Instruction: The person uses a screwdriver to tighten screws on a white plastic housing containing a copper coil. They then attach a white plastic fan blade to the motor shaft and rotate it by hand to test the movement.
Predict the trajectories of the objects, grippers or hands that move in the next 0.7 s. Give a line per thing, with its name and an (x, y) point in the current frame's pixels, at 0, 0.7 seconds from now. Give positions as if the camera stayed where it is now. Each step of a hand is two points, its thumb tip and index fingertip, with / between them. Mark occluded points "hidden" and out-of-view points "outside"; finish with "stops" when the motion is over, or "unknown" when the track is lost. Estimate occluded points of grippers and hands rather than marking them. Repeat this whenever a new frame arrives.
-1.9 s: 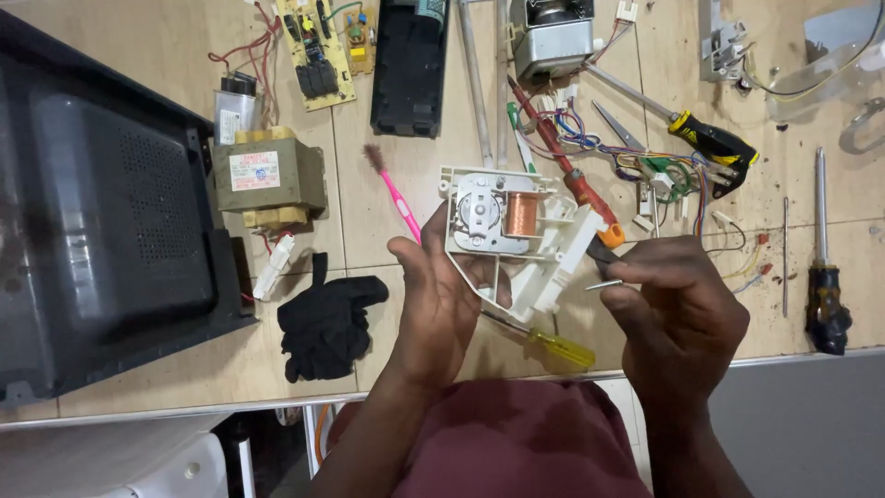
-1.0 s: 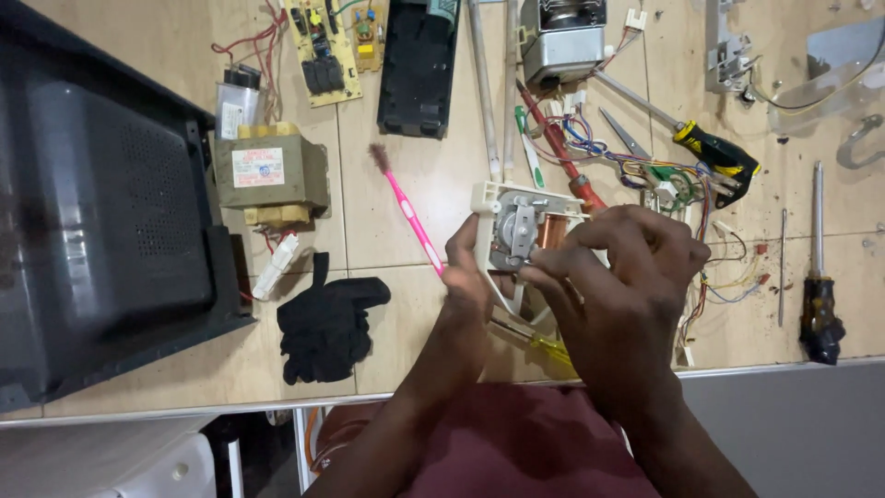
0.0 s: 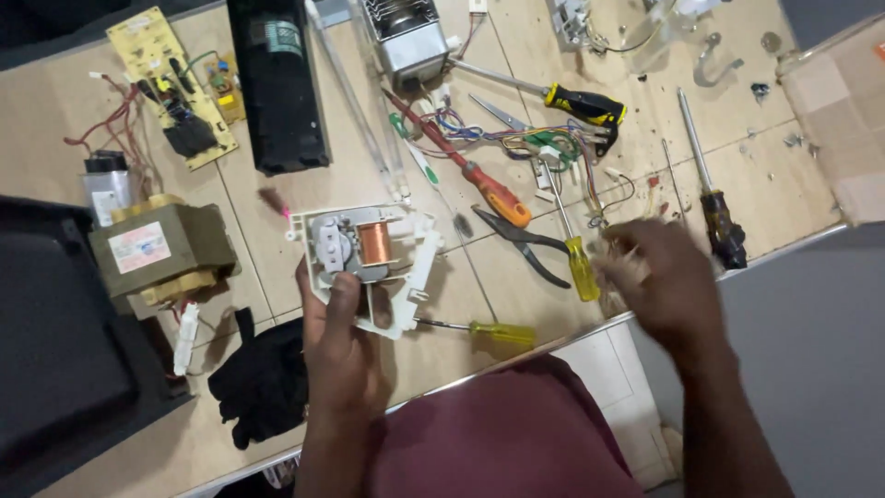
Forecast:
white plastic motor housing with copper coil: (365, 260) (326, 258)
left hand: (350, 275)/(333, 241) (301, 281)/(291, 244)
right hand: (596, 261)/(604, 239) (620, 273)/(627, 240)

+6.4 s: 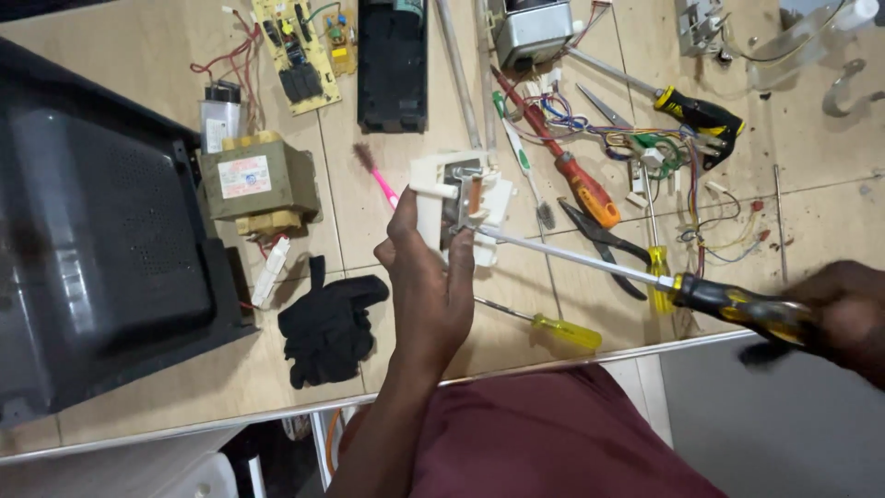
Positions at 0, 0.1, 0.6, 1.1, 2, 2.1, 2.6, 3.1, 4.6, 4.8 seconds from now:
long screwdriver with worn black and yellow handle: (666, 284) (659, 283) (649, 282) (651, 275) (654, 294) (653, 291) (657, 299) (662, 277) (662, 266) (668, 277)
right hand: (814, 339)/(758, 248) (770, 364)/(787, 301) (750, 347)/(757, 322) (772, 336)/(782, 289) (721, 353)/(723, 297) (732, 339)/(731, 300) (715, 352)/(711, 309) (710, 341)/(683, 275) (727, 306)/(690, 260) (695, 314)/(688, 290)

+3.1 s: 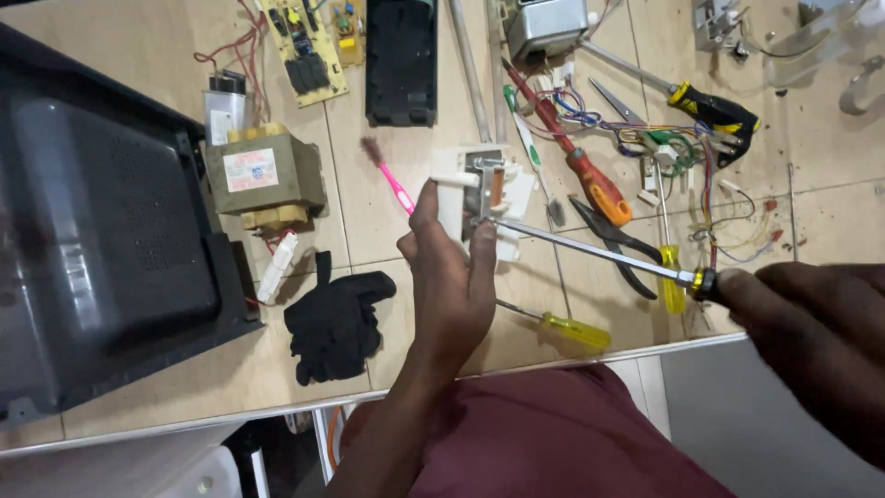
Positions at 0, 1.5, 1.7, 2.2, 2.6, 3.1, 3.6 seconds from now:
long screwdriver with worn black and yellow handle: (691, 279) (692, 269) (694, 279) (699, 269) (688, 288) (676, 314) (702, 278)
left hand: (484, 237)/(438, 187) (489, 244)/(433, 193) (488, 237)/(431, 192) (488, 246)/(434, 202) (489, 243)/(449, 201) (494, 249)/(442, 205) (484, 232)/(439, 195)
right hand: (742, 346)/(716, 278) (762, 312)/(724, 263) (723, 319)/(716, 294) (734, 307)/(729, 251) (728, 323)/(719, 283) (701, 339)/(687, 329) (726, 305)/(708, 287)

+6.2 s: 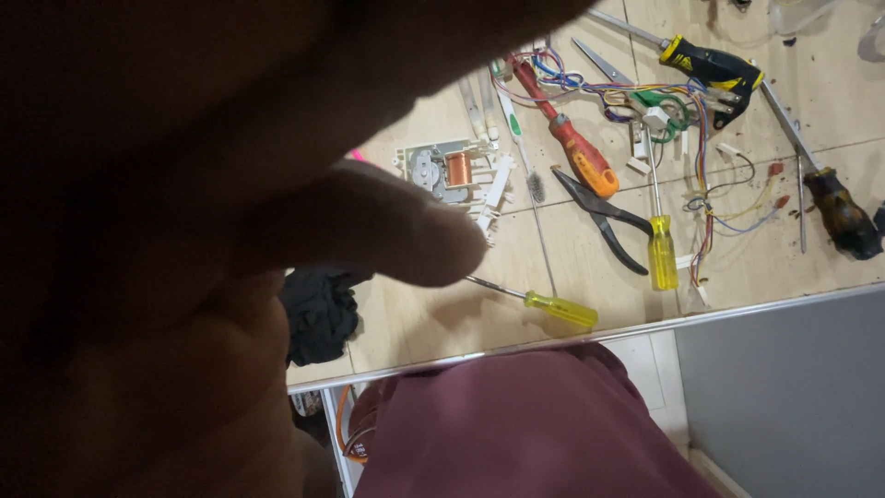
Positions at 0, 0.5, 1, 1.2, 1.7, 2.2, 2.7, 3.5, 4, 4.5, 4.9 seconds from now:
white plastic motor housing with copper coil: (454, 180) (454, 180) (454, 180) (454, 180) (438, 193) (448, 208) (428, 213) (429, 177) (426, 177) (422, 175) (428, 181)
long screwdriver with worn black and yellow handle: (813, 169) (813, 169) (813, 169) (813, 169) (813, 169) (803, 171) (862, 202) (661, 266) (655, 270) (663, 264) (657, 269)

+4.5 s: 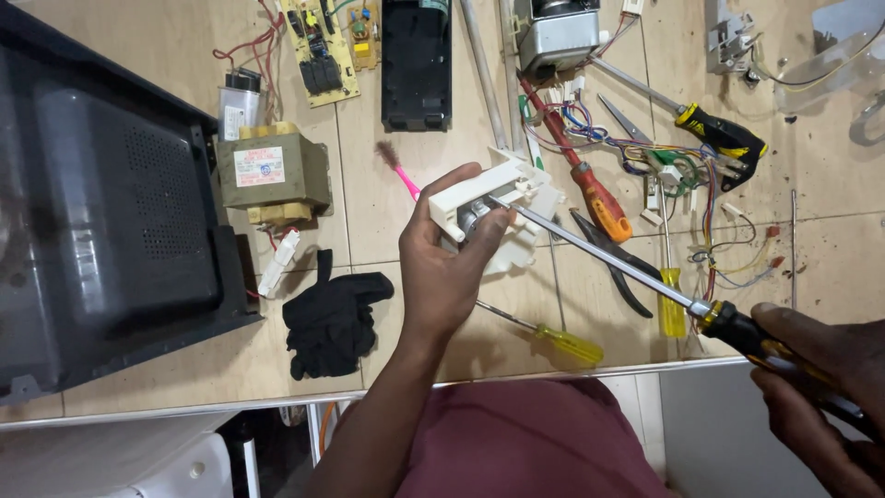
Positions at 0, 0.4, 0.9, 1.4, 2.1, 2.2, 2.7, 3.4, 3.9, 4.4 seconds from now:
white plastic motor housing with copper coil: (494, 208) (498, 213) (495, 209) (493, 210) (500, 210) (502, 211) (498, 208) (468, 191) (475, 195) (483, 202)
long screwdriver with worn black and yellow handle: (700, 308) (696, 313) (709, 320) (707, 320) (711, 322) (712, 322) (714, 326) (637, 313) (650, 310) (629, 331)
left hand: (504, 213)/(480, 171) (513, 222)/(487, 176) (511, 218)/(484, 172) (520, 226)/(485, 172) (510, 223)/(489, 174) (508, 222)/(488, 174) (509, 226)/(488, 179) (481, 214)/(454, 169) (491, 219)/(461, 174) (501, 231)/(474, 185)
right hand: (770, 401)/(758, 306) (766, 389)/(761, 299) (787, 401)/(783, 318) (783, 412)/(786, 319) (788, 405)/(786, 320) (789, 407)/(787, 320) (790, 408)/(780, 329) (677, 402)/(729, 341) (687, 359)/(702, 351) (696, 345)/(641, 350)

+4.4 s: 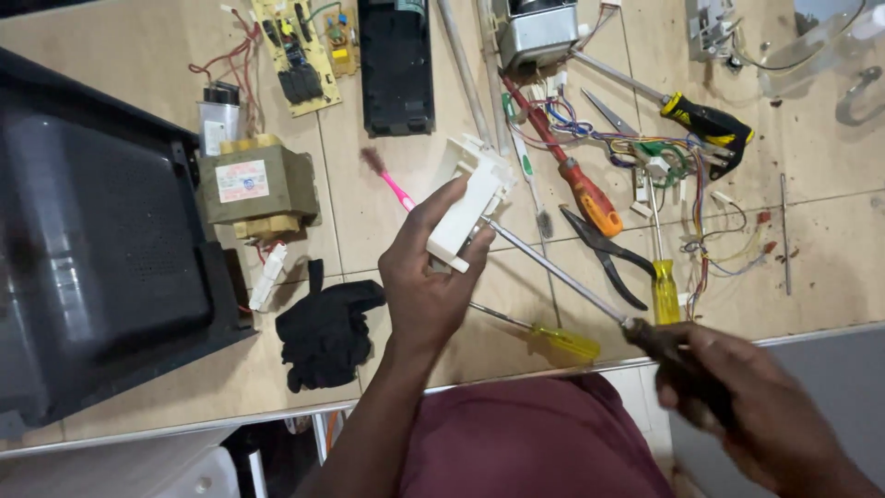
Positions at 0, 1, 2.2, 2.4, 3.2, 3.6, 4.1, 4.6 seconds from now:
white plastic motor housing with copper coil: (467, 203) (461, 209) (467, 204) (466, 205) (486, 204) (482, 203) (483, 201) (473, 208)
long screwdriver with worn black and yellow handle: (624, 322) (626, 311) (615, 325) (625, 325) (642, 321) (630, 317) (606, 334) (593, 347)
left hand: (488, 231)/(458, 187) (481, 233)/(454, 190) (489, 232)/(464, 184) (489, 234)/(465, 186) (506, 237)/(484, 186) (505, 235)/(483, 186) (505, 234)/(489, 186) (494, 241)/(477, 189)
right hand: (691, 332)/(637, 340) (660, 354)/(679, 322) (669, 339)/(641, 388) (648, 364)/(676, 335) (655, 343)/(687, 332) (649, 343)/(664, 327) (651, 341)/(616, 354) (635, 364)/(607, 394)

